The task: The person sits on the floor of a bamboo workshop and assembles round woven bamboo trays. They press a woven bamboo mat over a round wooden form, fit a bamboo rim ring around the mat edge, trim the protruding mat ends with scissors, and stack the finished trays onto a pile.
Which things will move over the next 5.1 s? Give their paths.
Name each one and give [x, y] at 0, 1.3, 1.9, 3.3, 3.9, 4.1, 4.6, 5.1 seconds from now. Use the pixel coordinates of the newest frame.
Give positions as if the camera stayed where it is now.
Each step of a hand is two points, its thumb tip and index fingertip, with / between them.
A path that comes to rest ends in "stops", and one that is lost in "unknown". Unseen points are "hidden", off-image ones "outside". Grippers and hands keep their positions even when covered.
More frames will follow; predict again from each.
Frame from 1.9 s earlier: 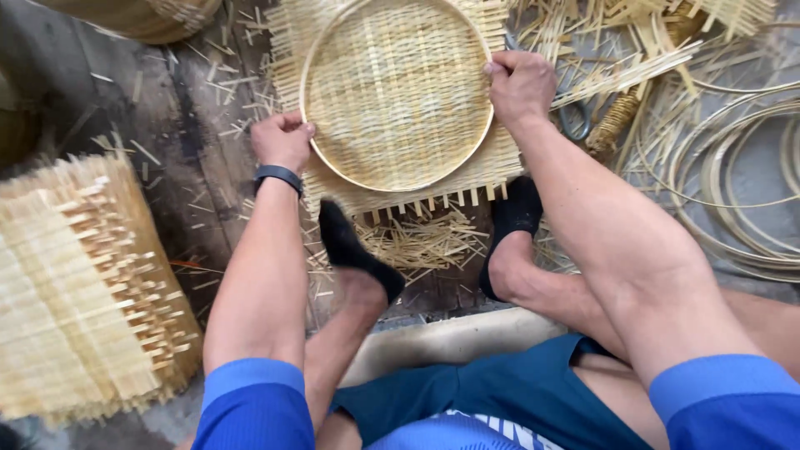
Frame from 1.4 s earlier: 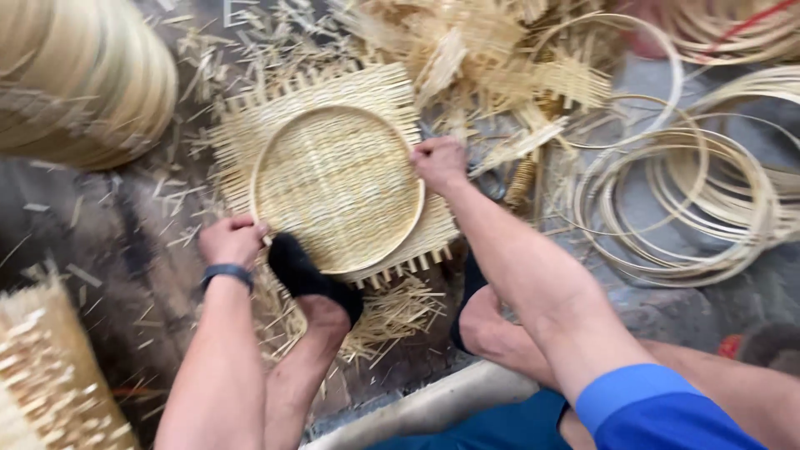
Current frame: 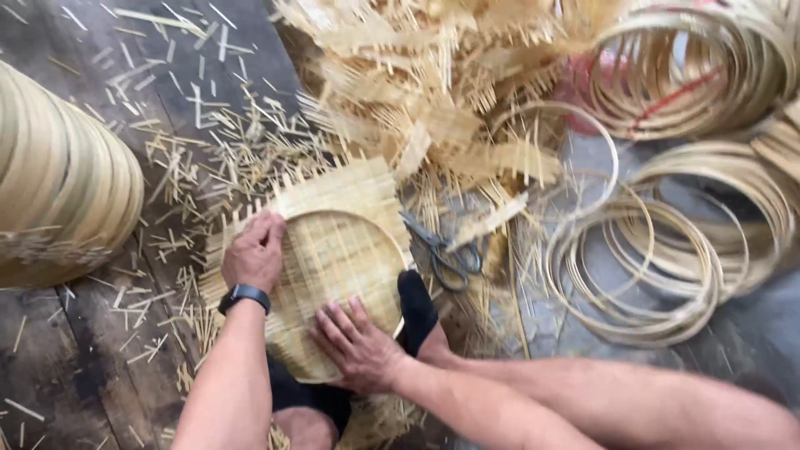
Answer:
bamboo rim ring: [338, 295] [325, 293] [320, 297] [289, 259] [297, 290] [285, 245] [332, 293] [327, 301]
woven bamboo mat: [332, 288] [325, 292] [319, 297] [289, 259] [297, 290] [285, 250] [332, 293] [327, 301]
left hand: [283, 219]/[273, 212] [281, 211]/[275, 233] [275, 212]/[275, 233] [209, 300]/[195, 302] [190, 294]/[208, 310] [108, 313]/[144, 294] [227, 308]/[231, 300] [297, 284]/[230, 300]
right hand: [329, 385]/[313, 327] [304, 216]/[306, 215] [344, 203]/[345, 226] [495, 246]/[494, 232] [356, 257]/[371, 255] [409, 214]/[394, 231] [394, 245]/[383, 249] [364, 250]/[374, 202]

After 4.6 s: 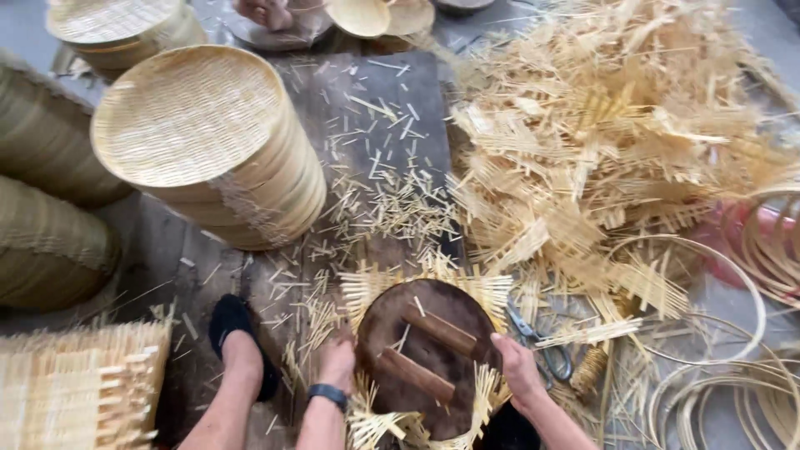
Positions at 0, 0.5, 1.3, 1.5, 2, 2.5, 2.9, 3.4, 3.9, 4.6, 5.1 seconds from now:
bamboo rim ring: [429, 360] [430, 357] [430, 354] [428, 347] [412, 346] [414, 344] [415, 348] [415, 345] [416, 356] [419, 358] [414, 363]
woven bamboo mat: [429, 360] [430, 357] [430, 354] [430, 348] [412, 346] [414, 344] [415, 348] [415, 345] [416, 356] [419, 358] [414, 363]
round dark wooden form: [428, 356] [430, 354] [431, 350] [429, 346] [413, 343] [415, 341] [415, 345] [416, 347] [417, 355] [419, 357] [414, 363]
large metal scissors: [535, 340] [535, 340] [535, 340] [535, 340] [528, 342] [542, 379] [497, 326] [508, 330] [507, 328] [482, 320] [478, 318]
left hand: [348, 337]/[351, 333] [413, 332]/[366, 324] [419, 365]/[386, 323] [426, 348]/[393, 316] [446, 353]/[421, 314] [451, 354]/[428, 313] [447, 364]/[429, 314] [440, 383]/[447, 329] [431, 390]/[452, 353] [426, 399]/[452, 367] [419, 402]/[447, 382]
right hand: [497, 337]/[485, 337] [473, 327]/[492, 291] [494, 323]/[494, 303] [539, 351]/[554, 332] [550, 377]/[546, 359] [541, 401]/[559, 403] [511, 349]/[530, 346] [524, 339]/[544, 345] [522, 344]/[540, 344] [500, 337]/[514, 327] [504, 337]/[512, 324]

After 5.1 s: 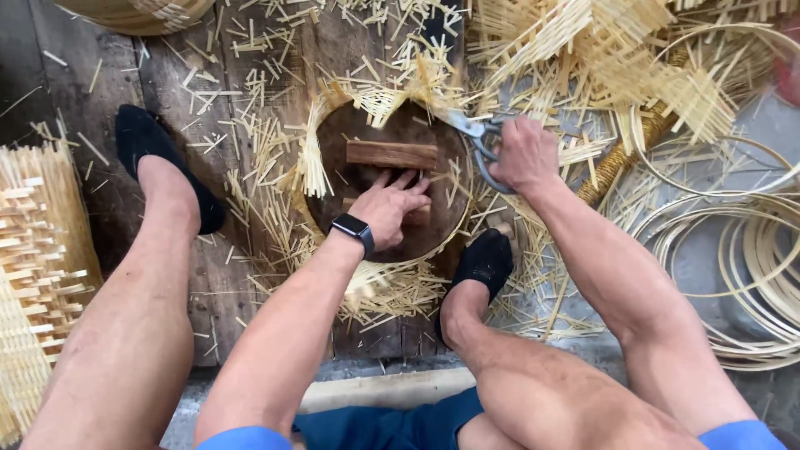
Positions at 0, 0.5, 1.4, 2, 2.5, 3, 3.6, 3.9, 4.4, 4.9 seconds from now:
large metal scissors: [474, 129] [470, 126] [484, 125] [496, 142] [501, 150] [502, 146] [485, 136] [497, 146] [489, 147] [488, 145]
left hand: [392, 223]/[426, 203] [443, 160]/[359, 154] [442, 203]/[386, 140] [421, 227]/[416, 149] [404, 227]/[423, 166] [399, 225]/[429, 179] [387, 232]/[427, 204] [410, 236]/[388, 178] [433, 194]/[364, 149] [427, 211]/[376, 146]
right hand: [500, 151]/[513, 136] [490, 140]/[510, 134] [511, 135]/[520, 135] [519, 152]/[522, 151] [517, 173]/[517, 162] [514, 172]/[525, 161] [481, 158]/[508, 140] [516, 162]/[520, 157] [506, 168]/[508, 160] [506, 170]/[511, 164]

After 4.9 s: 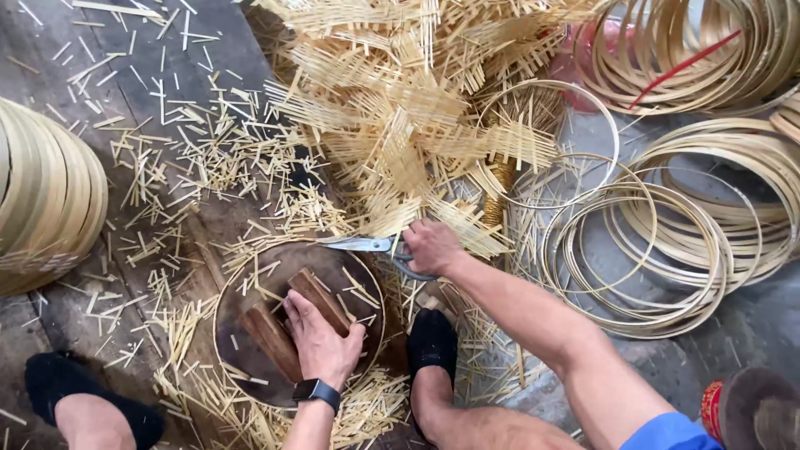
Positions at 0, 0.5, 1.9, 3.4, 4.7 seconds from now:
bamboo rim ring: [299, 325] [310, 321] [318, 322] [308, 321] [291, 287]
round dark wooden form: [299, 325] [312, 320] [313, 319] [308, 321] [285, 287]
large metal scissors: [382, 245] [384, 245] [407, 202] stops
left hand: [358, 323]/[288, 292] [360, 333]/[307, 288] [295, 243]/[284, 243] [238, 359]/[240, 370] [233, 337]/[233, 347]
right hand: [415, 250]/[418, 243] [407, 251]/[409, 240] [363, 264]/[365, 257] [379, 290]/[385, 289] [285, 298]/[309, 260]

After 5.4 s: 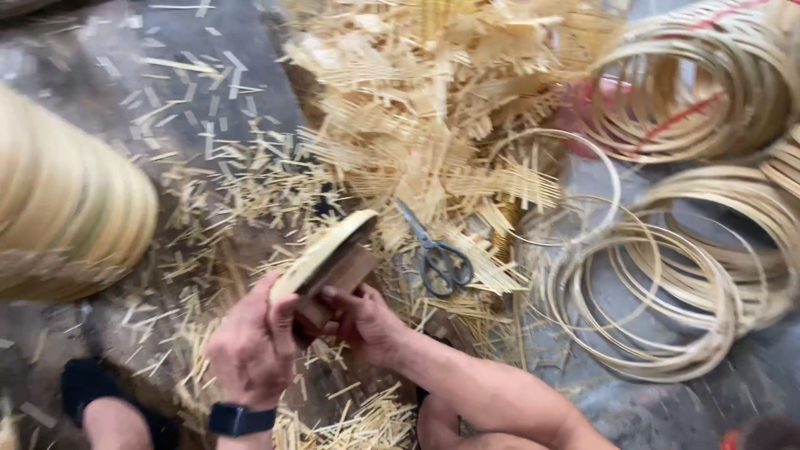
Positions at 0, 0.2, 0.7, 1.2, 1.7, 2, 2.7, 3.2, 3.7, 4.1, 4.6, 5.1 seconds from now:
bamboo rim ring: [322, 256] [335, 255] [324, 259] [241, 289] [303, 297] [305, 292] outside outside hidden hidden hidden hidden
woven bamboo mat: [320, 255] [335, 253] [324, 259] [241, 289] [303, 297] [305, 292] outside outside hidden hidden hidden hidden
round dark wooden form: [335, 275] [348, 273] [355, 319] [348, 311] [280, 326] stops
left hand: [285, 291]/[270, 268] [301, 297]/[285, 273] [291, 295]/[275, 269] [108, 324]/[115, 317] [219, 288]/[184, 287] [380, 350]/[373, 318] outside outside outside outside outside outside
right hand: [329, 291]/[320, 280] [338, 293]/[321, 285] [405, 317]/[383, 306] [410, 299]/[379, 306] [394, 355]/[399, 353] [397, 346]/[405, 347] [401, 350]/[408, 353] [401, 346]/[409, 350] [391, 338]/[398, 336] [358, 355]/[362, 363] [362, 372]/[364, 375] [360, 365]/[365, 371]

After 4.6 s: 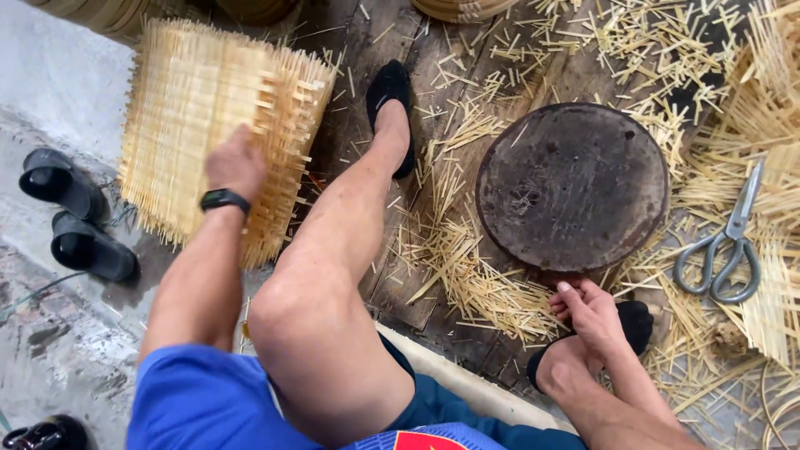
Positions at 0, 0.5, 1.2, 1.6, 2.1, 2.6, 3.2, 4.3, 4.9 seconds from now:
woven bamboo mat: [212, 135] [212, 135] [227, 133] [210, 131] [247, 118] [237, 130] [251, 125] [591, 100] [598, 174]
left hand: [251, 145]/[251, 130] [289, 171]/[267, 131] [282, 164]/[253, 144] [240, 155]/[236, 145] [310, 212]/[312, 188] [301, 179]/[318, 146] [324, 176]/[322, 170] [548, 249]/[565, 258] [489, 168]/[482, 161]
right hand: [563, 285]/[557, 290] [564, 280]/[559, 290] [561, 279]/[554, 286] [562, 278]/[554, 285] [565, 281]/[557, 288] [563, 282]/[557, 290] [566, 280]/[559, 286] [716, 248]/[666, 235] [650, 221]/[657, 214]

